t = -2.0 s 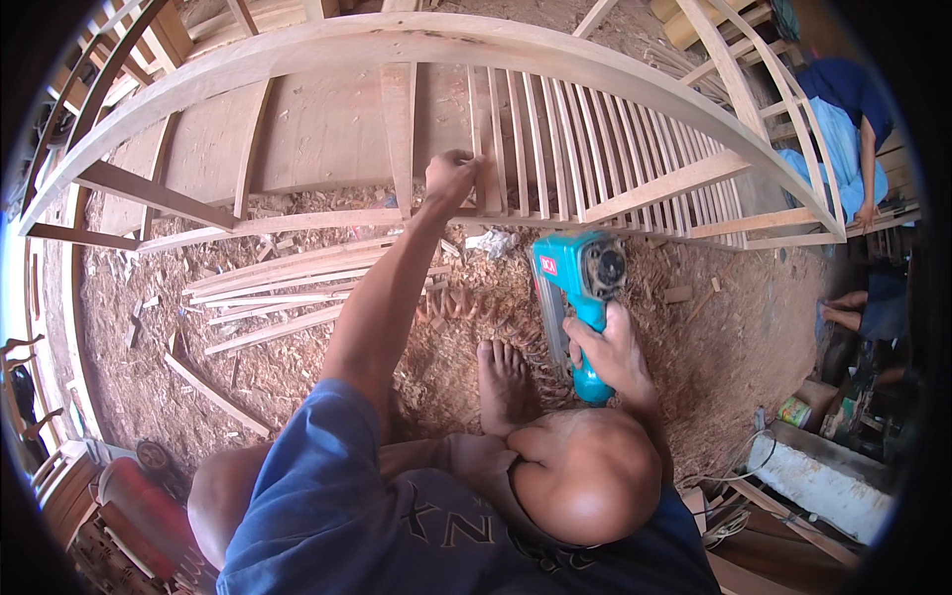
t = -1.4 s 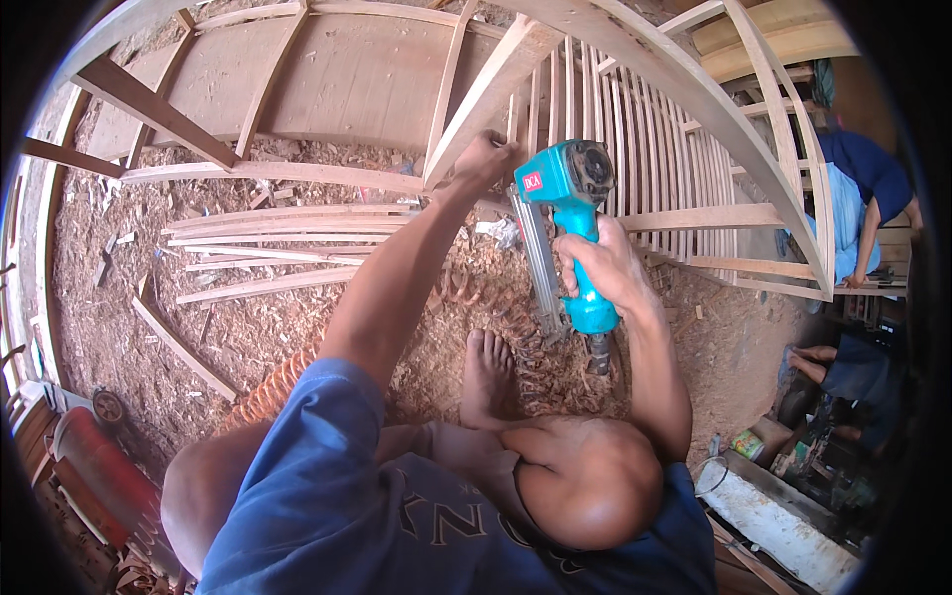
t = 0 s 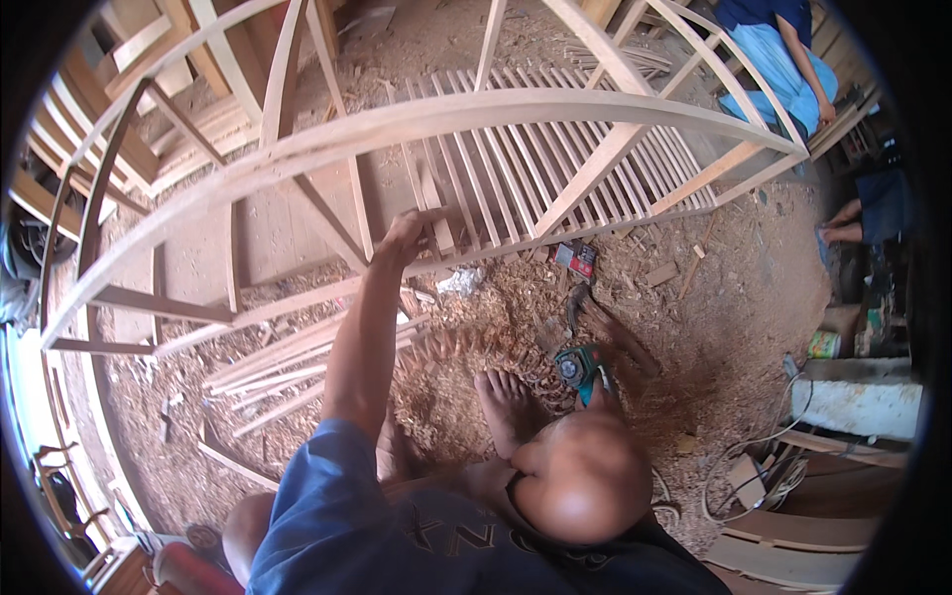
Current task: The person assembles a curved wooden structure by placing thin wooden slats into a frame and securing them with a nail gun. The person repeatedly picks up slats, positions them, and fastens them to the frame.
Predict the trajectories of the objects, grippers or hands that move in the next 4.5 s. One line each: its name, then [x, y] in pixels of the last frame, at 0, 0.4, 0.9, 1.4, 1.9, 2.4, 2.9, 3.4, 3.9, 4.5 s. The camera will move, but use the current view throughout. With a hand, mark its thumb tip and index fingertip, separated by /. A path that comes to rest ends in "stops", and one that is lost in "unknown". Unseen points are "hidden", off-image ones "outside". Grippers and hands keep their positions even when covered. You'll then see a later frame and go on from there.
teal pneumatic nail gun: [583, 372] [585, 375] [585, 373] [585, 369] [585, 363] [602, 374] [576, 372] [567, 376] [530, 398] [546, 389]
short flat wooden spacer block: [436, 216] [447, 212] [453, 213] [439, 212] [434, 219] [408, 206] stops
left hand: [442, 208]/[443, 209] [444, 230]/[448, 221] [428, 236]/[435, 233] [436, 230]/[406, 209] [391, 256]/[377, 233] [422, 232]/[403, 226] [424, 237]/[409, 231] [431, 236]/[407, 225] [341, 326]/[354, 331] [376, 349]/[374, 342]
right hand: [520, 455]/[538, 421] [554, 411]/[579, 383] [554, 402]/[583, 372] [558, 402]/[584, 371] [552, 417]/[576, 386] [526, 466]/[548, 438] [539, 468]/[538, 457] [551, 472]/[539, 458] [522, 460]/[535, 447] [528, 440]/[539, 436]

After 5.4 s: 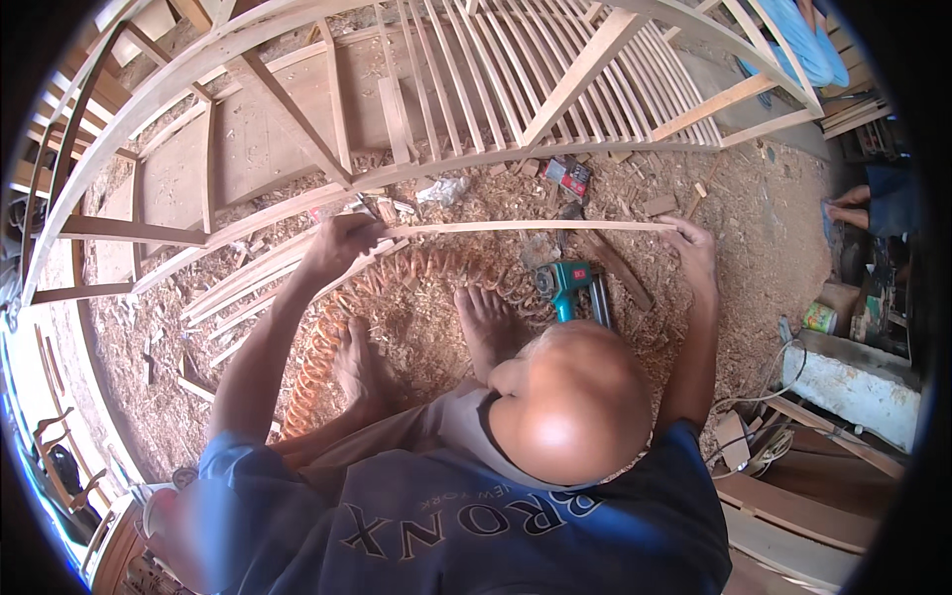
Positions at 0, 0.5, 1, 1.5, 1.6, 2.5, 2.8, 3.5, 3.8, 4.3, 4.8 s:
thin wooden slat: [528, 226] [546, 219] [521, 218] [445, 151] [434, 148] [443, 149] [443, 148] [447, 151] [446, 153] [433, 157] [433, 156]
left hand: [380, 228]/[380, 232] [401, 178]/[411, 183] [404, 124]/[416, 143] [413, 92]/[423, 101] [403, 94]/[414, 100] [423, 76]/[422, 90] [424, 84]/[434, 95] [437, 79]/[430, 99] [431, 84]/[429, 101] [404, 88]/[424, 99] [409, 86]/[424, 95]
right hand: [659, 231]/[657, 220] [684, 263]/[676, 269] [636, 312]/[633, 316] [521, 285]/[522, 289] [507, 273]/[504, 277] [491, 276]/[475, 276] [492, 281]/[481, 277] [500, 279]/[469, 285] [496, 281]/[464, 288] [475, 296]/[453, 284] [464, 294]/[446, 277]

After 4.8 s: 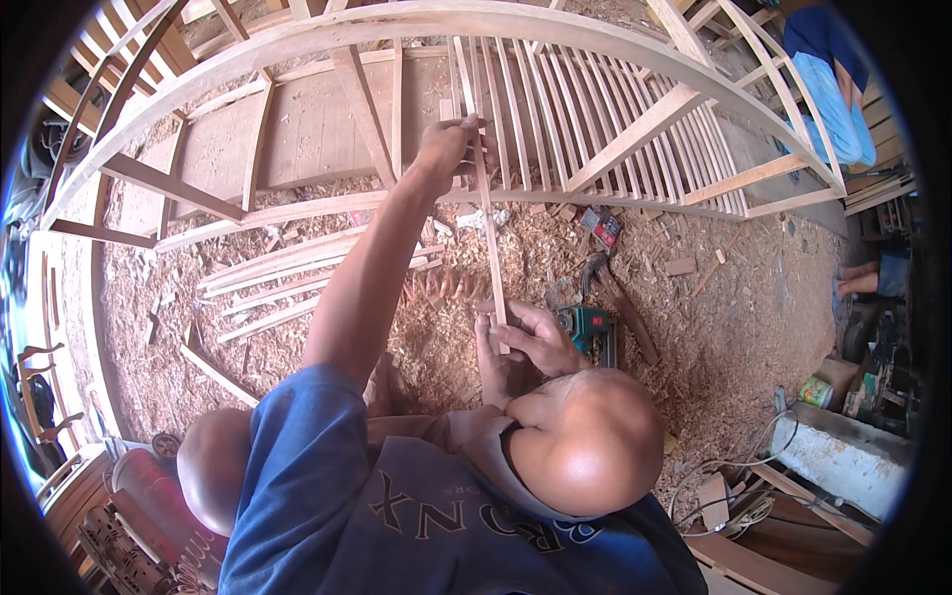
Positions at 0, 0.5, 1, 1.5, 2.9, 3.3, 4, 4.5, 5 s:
teal pneumatic nail gun: [592, 329] [592, 329] [592, 329] [585, 341] [507, 199] [472, 176] [468, 176] [467, 165] [574, 289]
short flat wooden spacer block: [448, 115] [448, 115] [448, 115] [448, 115] [448, 115] hidden hidden hidden [442, 144]
thin wooden slat: [485, 190] [434, 132] [435, 127] [439, 122] [439, 108] [453, 108] [458, 110] [458, 107] [436, 109]
left hand: [472, 118]/[484, 129] [441, 127]/[440, 142] [439, 116]/[438, 126] [441, 113]/[439, 116] [447, 111]/[443, 116] [450, 103]/[449, 109] [452, 109]/[451, 114] [453, 110]/[454, 115] [457, 119]/[436, 124]
right hand: [493, 327]/[476, 308] [439, 222]/[439, 220] [544, 367]/[541, 356] [602, 371]/[613, 360] [524, 231]/[537, 238] [492, 203]/[503, 208] [490, 200]/[511, 210] [490, 189]/[510, 201] [573, 320]/[588, 313]

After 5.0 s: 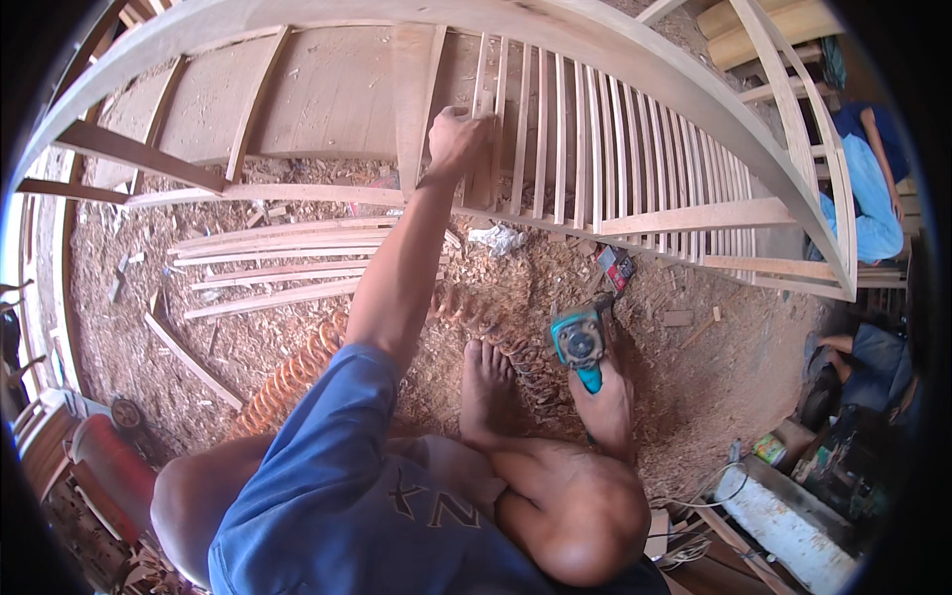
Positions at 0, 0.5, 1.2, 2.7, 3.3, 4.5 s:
teal pneumatic nail gun: [583, 345] [548, 370] [538, 395] stops
short flat wooden spacer block: [482, 156] [479, 136] [477, 136] [562, 271] stops
thin wooden slat: hidden hidden hidden [295, 251] [301, 261] [314, 272]
left hand: [493, 117]/[466, 113] [486, 122]/[484, 128] [482, 117]/[482, 134] [368, 311]/[368, 307] [305, 261]/[310, 254] [284, 261]/[291, 247]
right hand: [572, 370]/[586, 363] [534, 390]/[556, 370] [465, 176]/[460, 192] [423, 249]/[423, 232] [447, 272]/[441, 256] [483, 294]/[476, 282]

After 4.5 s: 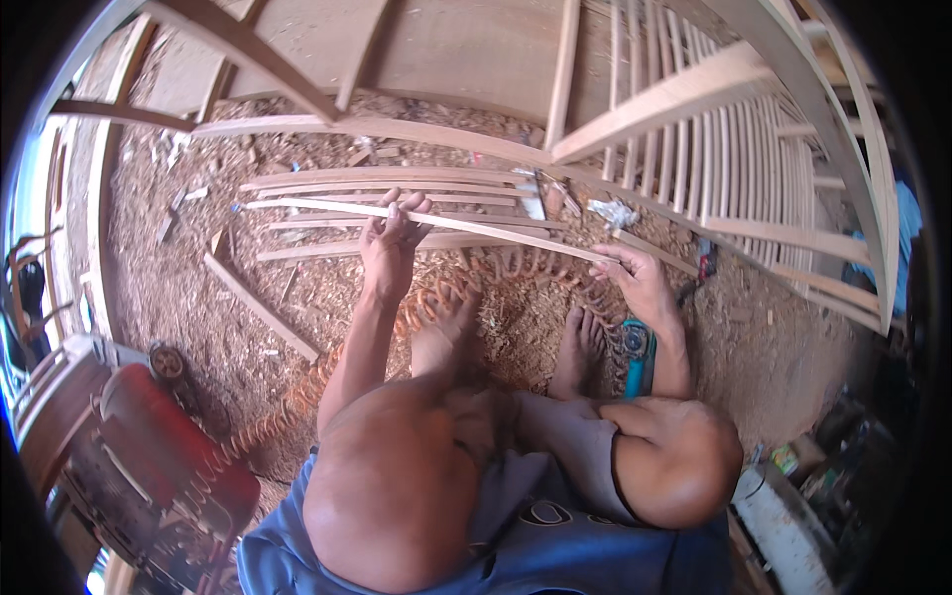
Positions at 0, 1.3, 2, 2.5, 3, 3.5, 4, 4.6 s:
short flat wooden spacer block: [656, 253] [656, 253] [656, 253] [649, 254] [609, 155] [597, 139] [593, 159] [601, 132]
thin wooden slat: [431, 220] [600, 98] [575, 85] stops
left hand: [397, 205]/[399, 192] [609, 156]/[582, 135] [553, 95]/[541, 94] [557, 96]/[542, 94] [564, 90]/[548, 97] [573, 132]/[568, 101] [560, 128]/[554, 103] [563, 140]/[567, 101]
right hand: [603, 266]/[595, 253] [579, 199]/[574, 183] [607, 225]/[607, 226] [683, 281]/[684, 271] [611, 190]/[599, 190] [584, 170]/[579, 172] [573, 214]/[560, 216] [581, 176]/[566, 173]

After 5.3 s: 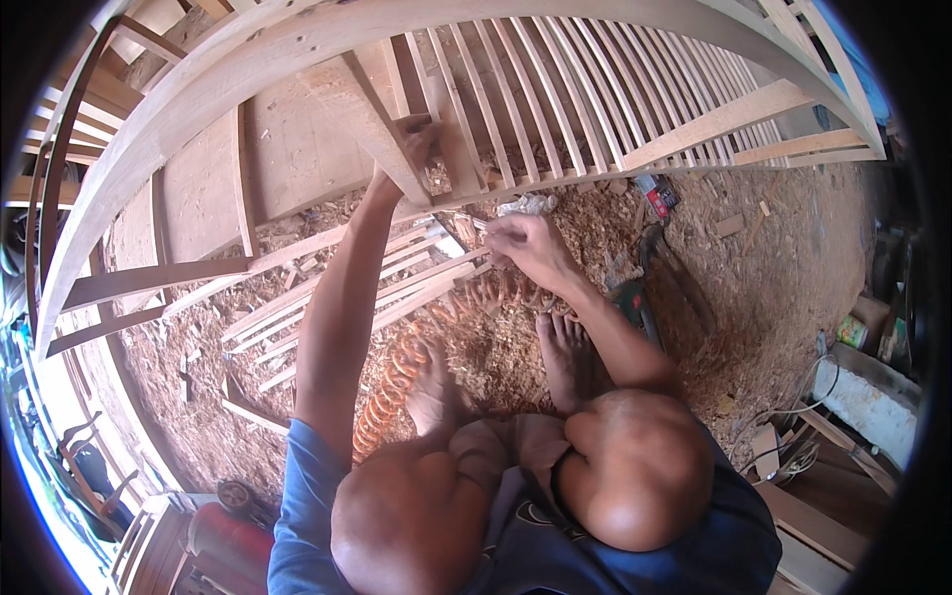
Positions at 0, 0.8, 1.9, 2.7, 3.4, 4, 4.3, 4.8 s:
teal pneumatic nail gun: [635, 306] [635, 306] [638, 295] [530, 194] [527, 196] [606, 250] [634, 291] [642, 270]
short flat wooden spacer block: [458, 152] [458, 152] [458, 152] [458, 152] [458, 152] [458, 152] [458, 152] [454, 129]
thin wooden slat: [430, 107] [435, 107] [430, 81] [436, 92] [436, 96] [434, 85] [461, 105] [433, 105]
left hand: [442, 123]/[440, 119] [440, 127]/[435, 125] [445, 125]/[438, 122] [457, 121]/[444, 119] [458, 126]/[446, 122] [455, 126]/[446, 126] [454, 123]/[453, 126] [458, 122]/[465, 129]
right hand: [492, 236]/[489, 229] [571, 269]/[577, 248] [613, 319]/[609, 301] [518, 223]/[532, 224] [519, 226]/[533, 227] [595, 280]/[616, 283] [639, 323]/[654, 311] [480, 207]/[503, 191]

